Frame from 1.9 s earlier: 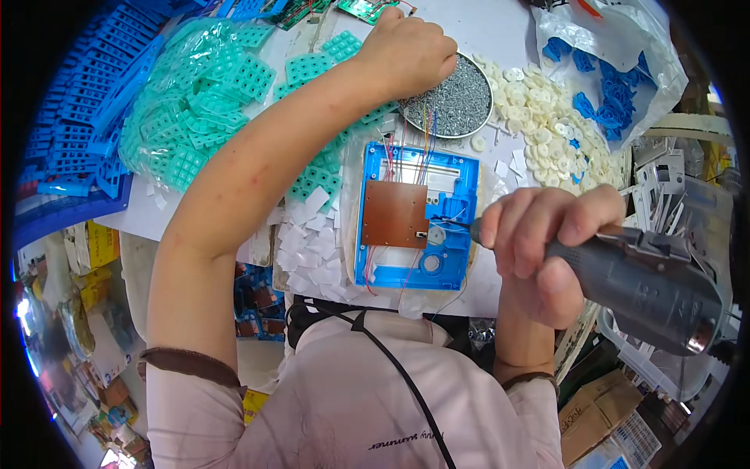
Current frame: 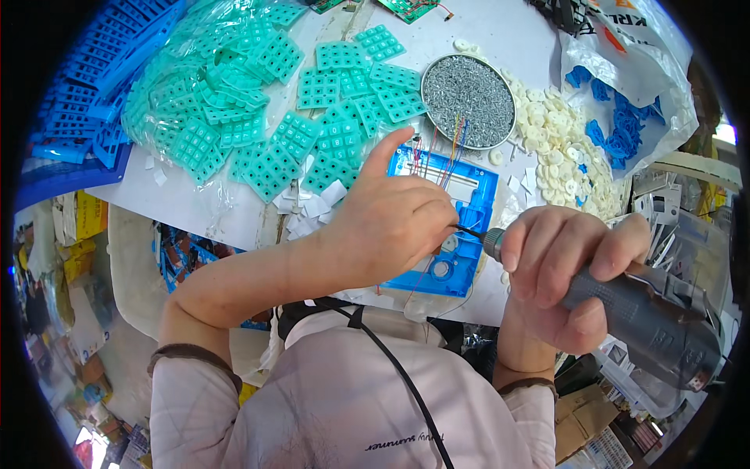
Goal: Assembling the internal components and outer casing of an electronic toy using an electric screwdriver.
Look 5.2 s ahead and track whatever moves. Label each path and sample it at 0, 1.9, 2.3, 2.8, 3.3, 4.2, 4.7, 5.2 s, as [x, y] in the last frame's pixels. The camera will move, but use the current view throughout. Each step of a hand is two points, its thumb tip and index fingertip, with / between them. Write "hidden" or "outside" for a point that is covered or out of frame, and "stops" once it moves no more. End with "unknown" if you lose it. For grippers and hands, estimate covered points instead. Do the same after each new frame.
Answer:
gray electric screwdriver: [627, 314] [599, 303] [585, 309] [564, 314] [613, 291] [676, 261] stops
left hand: [439, 233]/[444, 224] [398, 239]/[402, 231] [392, 268]/[391, 250] [402, 284]/[401, 271] [390, 277]/[399, 264] [395, 264]/[398, 258] [391, 261]/[395, 255] [390, 255]/[391, 254]
right hand: [582, 320]/[603, 255] [506, 337]/[520, 252] [459, 316]/[491, 261] [423, 308]/[457, 266] [512, 322]/[547, 214] [412, 255]/[412, 241] [408, 262]/[412, 248] [411, 257]/[414, 251]

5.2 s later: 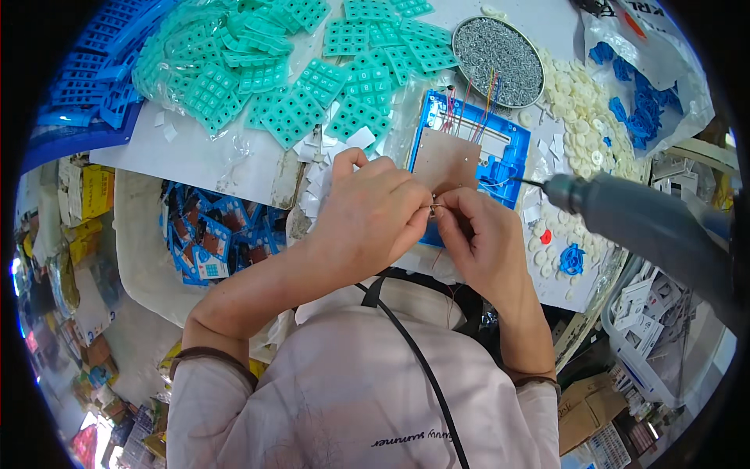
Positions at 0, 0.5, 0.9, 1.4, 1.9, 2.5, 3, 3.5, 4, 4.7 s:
small copper-colored component with red wires: [434, 208] [434, 208] [435, 209] [441, 220] [440, 216] [444, 221] [439, 217] [439, 214] [436, 211] [433, 210]
left hand: [417, 210]/[419, 207] [405, 206]/[416, 204] [413, 204]/[419, 203] [421, 216]/[432, 216] [419, 215]/[433, 212] [428, 232]/[428, 219] [415, 222]/[422, 220] [418, 222]/[425, 219] [417, 216]/[426, 210] [399, 231]/[402, 223]
right hand: [440, 213]/[442, 206] [443, 213]/[447, 205] [444, 212]/[447, 206] [442, 227]/[447, 213] [446, 224]/[450, 215] [451, 229]/[452, 222] [450, 229]/[451, 223] [451, 237]/[446, 212] [442, 232]/[440, 210] [447, 234]/[446, 221]

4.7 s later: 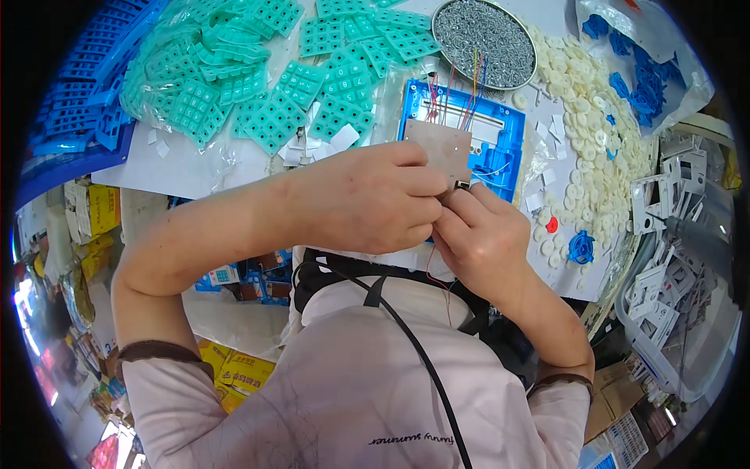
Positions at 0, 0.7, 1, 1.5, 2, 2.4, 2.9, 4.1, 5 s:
left hand: [392, 230]/[394, 221] [368, 221]/[367, 210] [283, 187]/[289, 167] [375, 237]/[366, 238] [384, 246]/[367, 247] [390, 237]/[366, 248] [397, 251]/[381, 251] [394, 256]/[383, 258] [449, 255]/[466, 237]
right hand: [444, 229]/[442, 216] [442, 258]/[431, 213] [439, 256]/[429, 208] [427, 252]/[413, 202] [440, 240]/[434, 215] [433, 204]/[447, 204] [438, 201]/[453, 201] [431, 259]/[426, 212] [486, 250]/[490, 243]

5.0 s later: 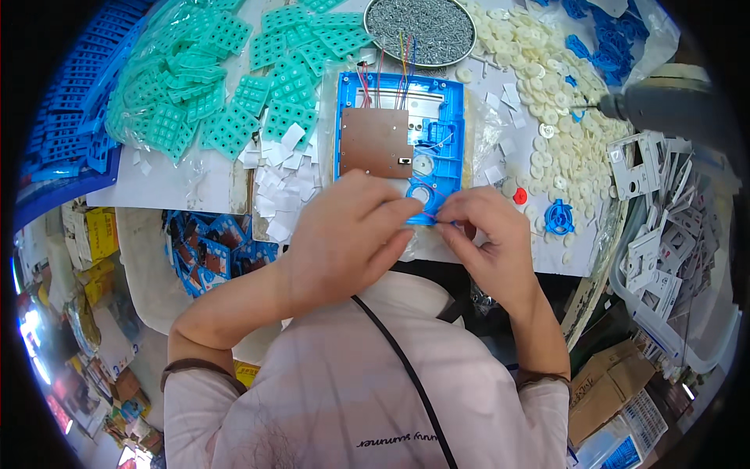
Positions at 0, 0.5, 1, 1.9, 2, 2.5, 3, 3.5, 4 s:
left hand: [403, 235]/[417, 214] [398, 233]/[420, 219] [401, 242]/[431, 230] [399, 239]/[410, 228] [393, 239]/[398, 230] [383, 232]/[403, 223] [409, 248]/[440, 224] [419, 241]/[435, 227] [370, 143]/[367, 124]
right hand: [446, 227]/[447, 218] [442, 234]/[440, 230] [447, 230]/[449, 216] [445, 223]/[440, 207] [440, 232]/[435, 217] [462, 227]/[451, 220] [461, 221]/[470, 197] [466, 216]/[473, 185] [403, 101]/[416, 94]

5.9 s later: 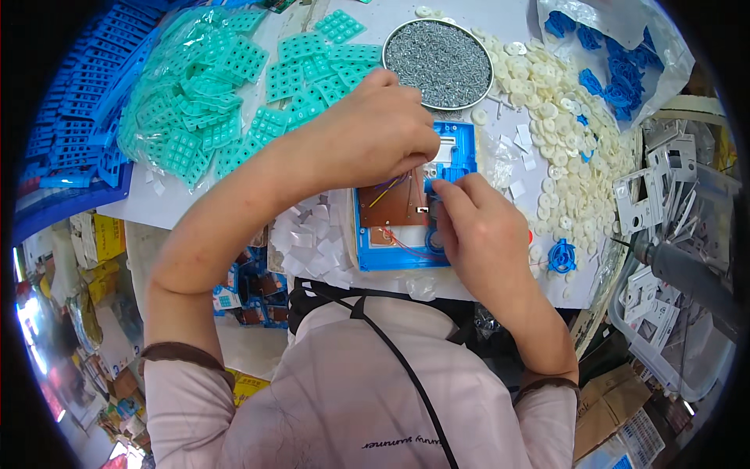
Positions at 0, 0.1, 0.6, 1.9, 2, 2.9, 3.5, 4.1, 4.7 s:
left hand: [416, 161]/[413, 157] [416, 161]/[410, 158] [423, 186]/[419, 182] [431, 163]/[428, 149] [432, 163]/[429, 149] [426, 156]/[427, 146] [413, 168]/[416, 158] [293, 87]/[288, 84] outside
right hand: [444, 207]/[435, 181] [450, 209]/[449, 194] [449, 208]/[443, 192] [445, 180]/[451, 171] [445, 177]/[451, 169] [454, 211]/[446, 190] [448, 210]/[437, 176] [454, 224]/[437, 178] [453, 238]/[448, 198]

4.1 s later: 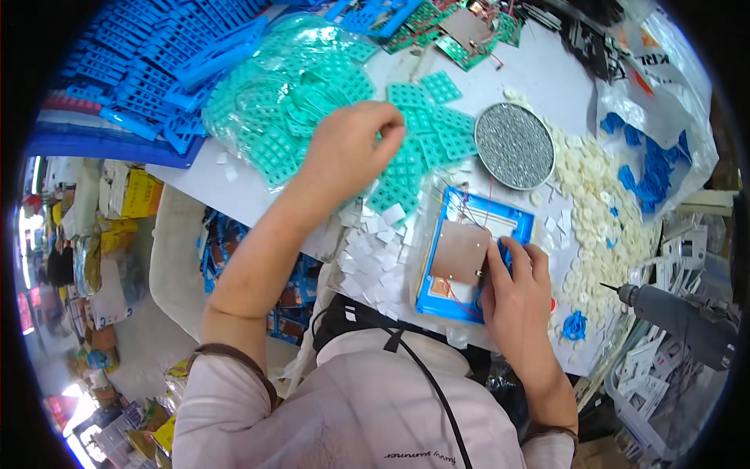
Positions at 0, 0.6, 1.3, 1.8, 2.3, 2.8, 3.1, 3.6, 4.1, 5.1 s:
black plastic insert: hidden hidden hidden [486, 271] [474, 264] [466, 270] [469, 259] [464, 256] [463, 259] [477, 261]
left hand: [399, 132]/[394, 127] [483, 35]/[478, 36] [580, 67]/[582, 53] [499, 240]/[492, 267] [445, 259]/[468, 224] [435, 262]/[441, 245] [463, 186]/[453, 174] [466, 219]/[479, 206] [465, 218]/[468, 205] [455, 234]/[465, 229]
right hand: [498, 283]/[495, 242] [495, 294]/[500, 260] [547, 308]/[554, 291] [496, 292]/[515, 257] [480, 280]/[498, 248] [474, 291]/[490, 258] [477, 280]/[491, 247] [490, 261]/[504, 230] [485, 223]/[491, 214] [483, 285]/[498, 246]

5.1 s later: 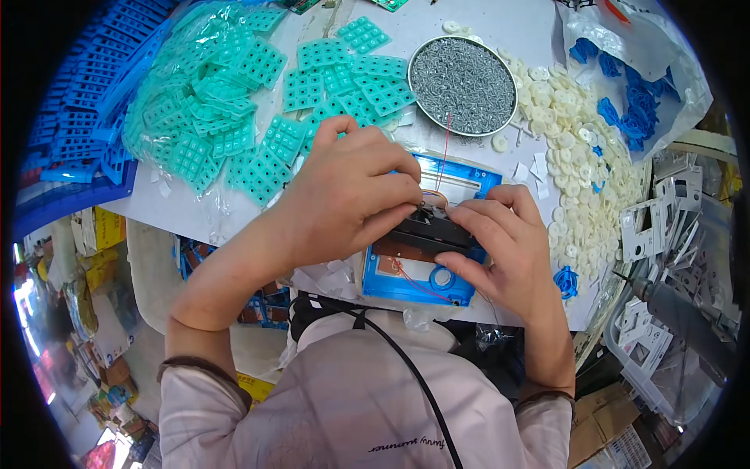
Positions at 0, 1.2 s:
black plastic insert: [431, 234] [450, 239]
left hand: [400, 205]/[410, 199] [396, 224]/[392, 218]

